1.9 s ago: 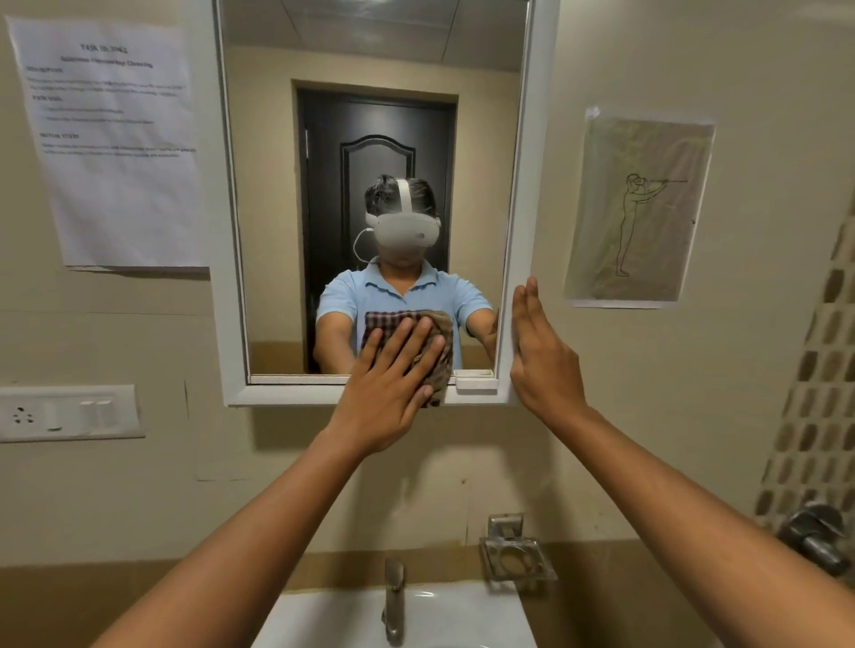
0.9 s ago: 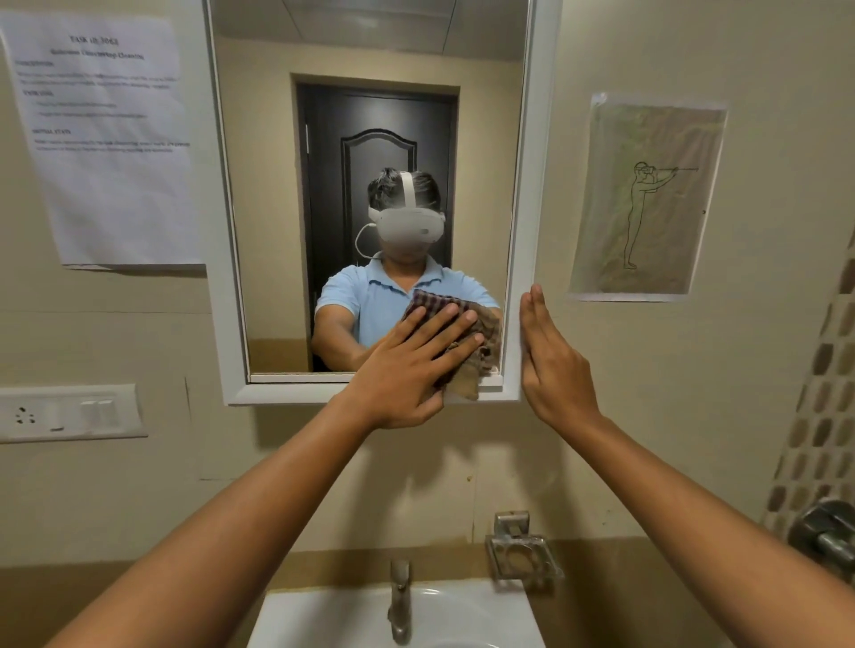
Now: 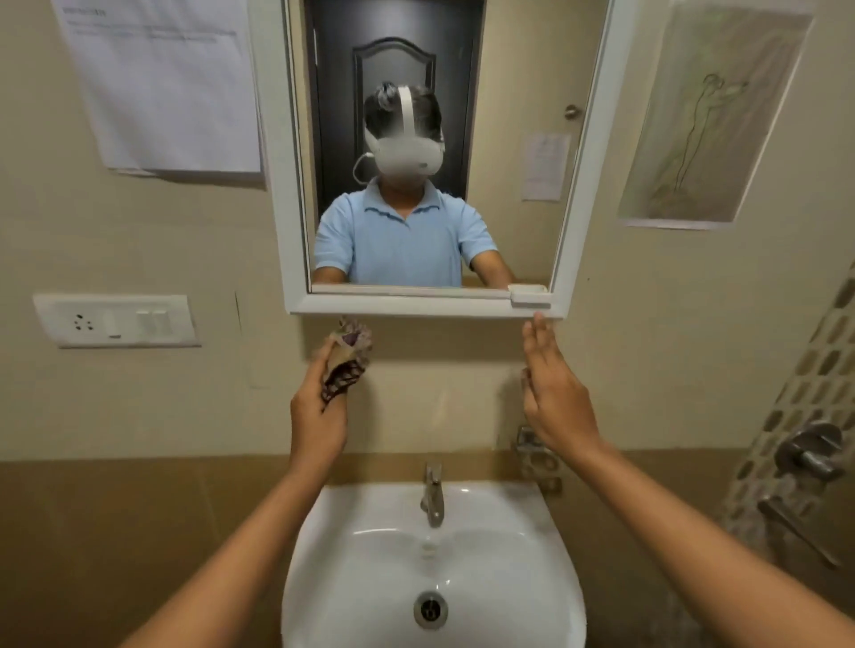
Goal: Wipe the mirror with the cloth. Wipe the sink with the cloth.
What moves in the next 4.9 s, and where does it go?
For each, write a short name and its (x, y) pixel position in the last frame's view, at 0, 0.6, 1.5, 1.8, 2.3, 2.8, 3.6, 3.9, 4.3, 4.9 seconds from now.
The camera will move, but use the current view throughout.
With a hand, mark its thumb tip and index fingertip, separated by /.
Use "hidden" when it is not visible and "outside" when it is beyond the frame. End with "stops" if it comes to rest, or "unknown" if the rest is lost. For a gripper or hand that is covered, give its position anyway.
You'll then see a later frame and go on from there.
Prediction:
dark brown checkered cloth: (346, 361) (344, 559) (345, 516) (384, 510) (359, 505) (390, 511) (466, 518) (484, 509) (525, 509) (569, 638)
left hand: (338, 393)/(340, 339) (342, 551)/(347, 540) (348, 549)/(346, 514) (402, 529)/(387, 499) (371, 524)/(358, 493) (408, 527)/(395, 501) (479, 540)/(466, 508) (506, 533)/(491, 498) (556, 531)/(539, 509) outside/(584, 621)
right hand: (530, 376)/(527, 321) (475, 573)/(467, 525) (494, 524)/(487, 493) (508, 526)/(494, 494) (507, 530)/(497, 511) (523, 533)/(496, 496) (538, 535)/(514, 497) (541, 533)/(532, 500) (563, 535)/(558, 518) (604, 606)/(589, 574)

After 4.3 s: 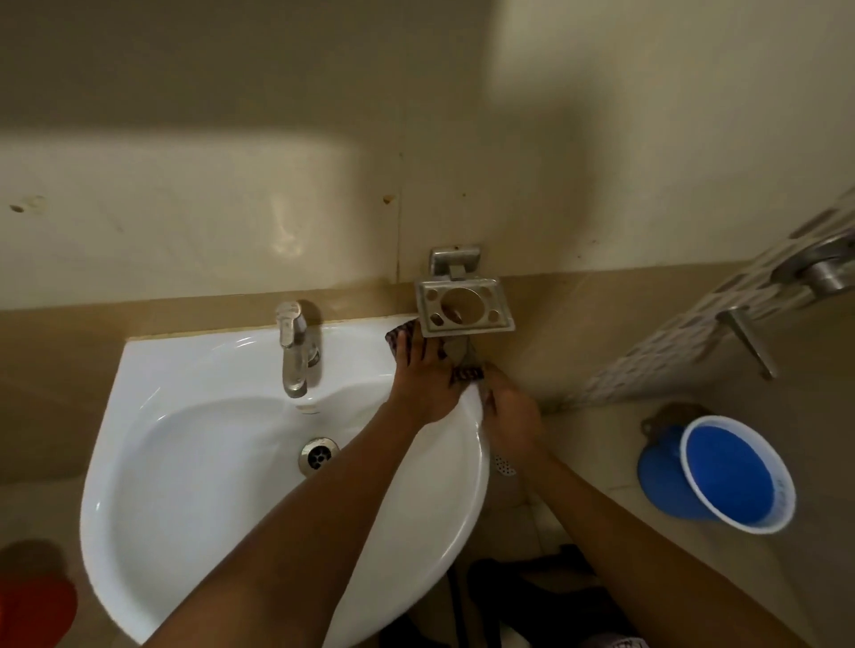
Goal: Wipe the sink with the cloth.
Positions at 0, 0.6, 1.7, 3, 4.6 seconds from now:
dark brown checkered cloth: (438, 351) (461, 515) (433, 535) (146, 580) (332, 563)
left hand: (472, 381)/(458, 348) (472, 558)/(483, 494) (464, 555)/(437, 506) (157, 621)/(148, 596) (393, 519)/(387, 514)
right hand: (479, 391)/(478, 366) (510, 482)/(500, 441) (474, 540)/(458, 494) (333, 611)/(357, 624) (462, 470)/(457, 457)

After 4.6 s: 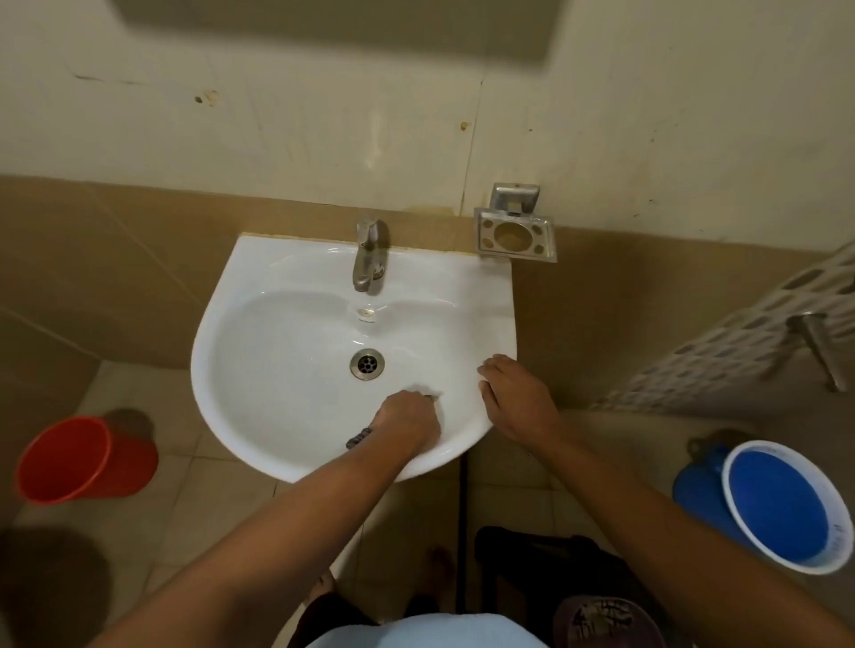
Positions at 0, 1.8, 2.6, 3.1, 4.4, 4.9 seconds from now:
dark brown checkered cloth: (363, 436) (315, 310) (399, 383) (269, 387) (262, 458) (274, 492)
left hand: (419, 414)/(415, 413) (329, 299)/(312, 299) (406, 403)/(416, 392) (278, 409)/(276, 409) (234, 440)/(263, 422) (223, 479)/(261, 414)
right hand: (486, 381)/(483, 373) (439, 358)/(435, 347) (464, 379)/(460, 366) (442, 400)/(438, 384) (352, 419)/(329, 433) (274, 471)/(275, 456)

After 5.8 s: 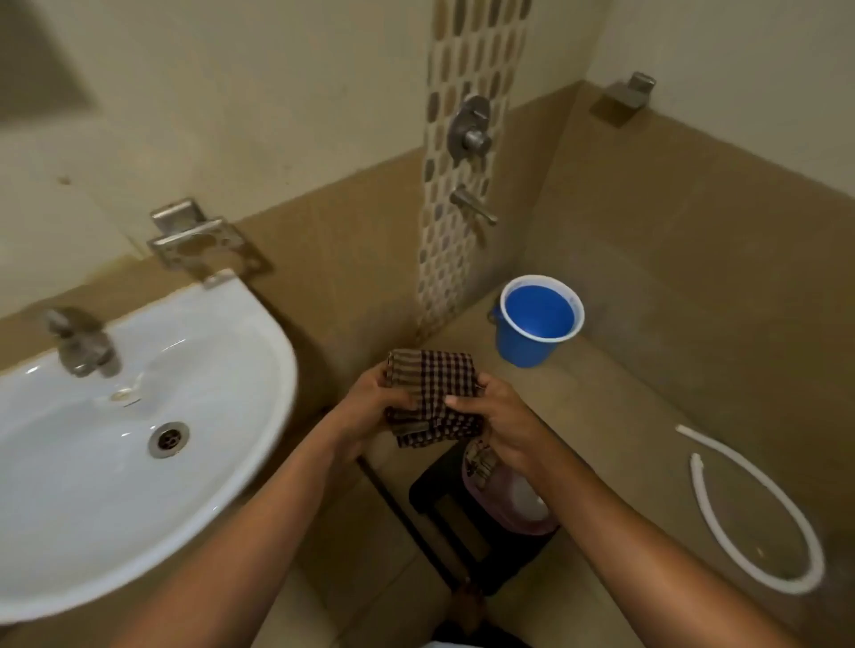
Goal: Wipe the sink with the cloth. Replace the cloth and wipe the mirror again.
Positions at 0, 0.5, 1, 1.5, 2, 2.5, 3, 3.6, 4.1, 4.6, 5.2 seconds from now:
dark brown checkered cloth: (433, 395) (520, 399) (517, 423) (505, 471) (486, 523) (469, 553) (477, 545) (505, 502) (490, 474) (487, 475) (491, 464)
cream plaid cloth: (481, 461) (481, 461) (481, 461) (481, 461) (481, 461) (477, 443) (476, 443) (483, 426) (441, 424) (440, 430) (445, 432)
left hand: (420, 408)/(424, 373) (510, 395)/(534, 368) (504, 418)/(516, 411) (494, 465)/(504, 451) (493, 459)/(504, 445) (487, 486)/(507, 458) (497, 470)/(506, 459) (479, 428)/(483, 420) (435, 423)/(436, 411) (432, 432)/(436, 420) (439, 433)/(441, 420)
right hand: (441, 404)/(441, 380) (562, 403)/(560, 376) (542, 397)/(537, 370) (507, 449)/(511, 446) (500, 495)/(507, 495) (491, 516)/(490, 529) (500, 512)/(498, 522) (506, 475)/(517, 474) (487, 453)/(508, 461) (481, 453)/(509, 456) (484, 447)/(491, 450)

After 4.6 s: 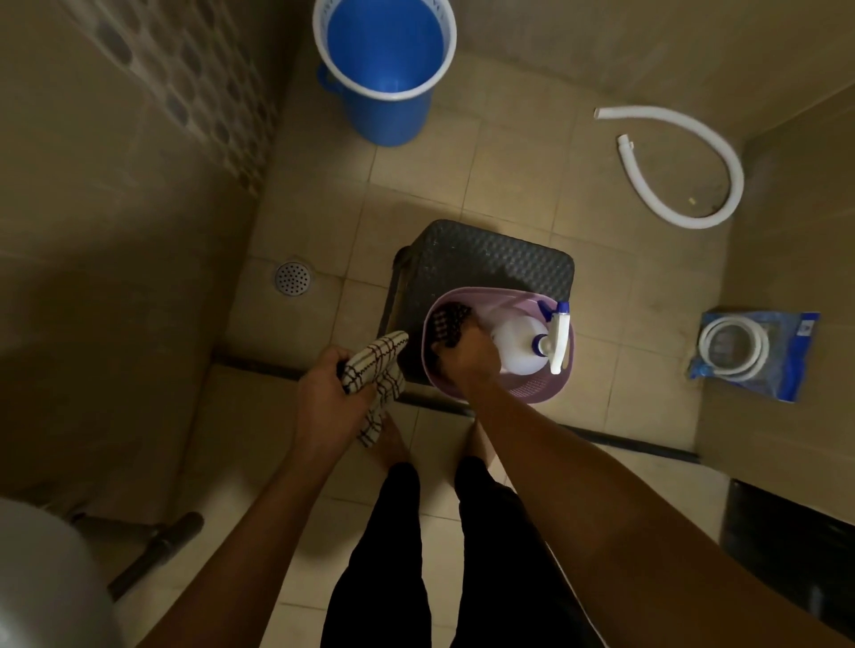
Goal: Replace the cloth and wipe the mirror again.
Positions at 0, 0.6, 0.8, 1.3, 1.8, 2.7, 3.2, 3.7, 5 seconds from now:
cream plaid cloth: (378, 377) (389, 389) (412, 393) (364, 454) outside hidden hidden hidden hidden
left hand: (369, 387)/(362, 368) (383, 397)/(371, 376) (405, 401)/(392, 373) (203, 537)/(271, 427) unknown
right hand: (441, 339)/(474, 316) (448, 348)/(457, 339) (454, 330)/(428, 349) (377, 439)/(348, 410) outside unknown

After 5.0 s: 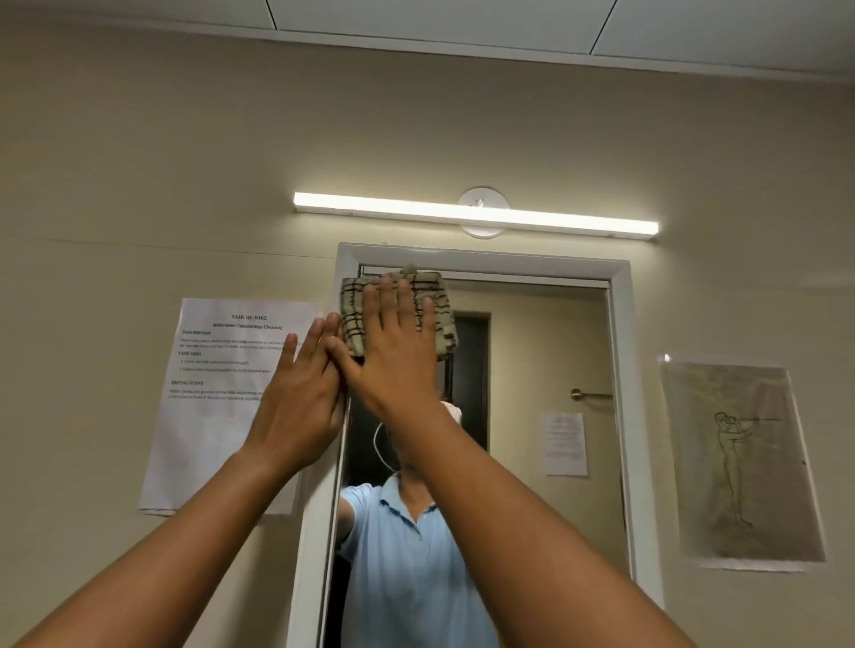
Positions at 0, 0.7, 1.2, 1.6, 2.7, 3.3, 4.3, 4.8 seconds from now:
cream plaid cloth: (398, 313) (592, 319) (434, 312) (397, 311) (570, 418) (409, 332) (544, 406) (544, 493)
left hand: (344, 380)/(343, 325) (340, 383)/(342, 327) (335, 380)/(341, 325) (336, 386)/(339, 329) (315, 449)/(329, 380) (319, 453)/(328, 388) (318, 471)/(324, 407) (307, 495)/(322, 423)
right hand: (335, 338)/(375, 282) (553, 334)/(591, 293) (390, 328)/(416, 280) (353, 338)/(375, 285) (526, 437)/(565, 394) (355, 353)/(378, 305) (505, 434)/(525, 384) (494, 519)/(533, 470)

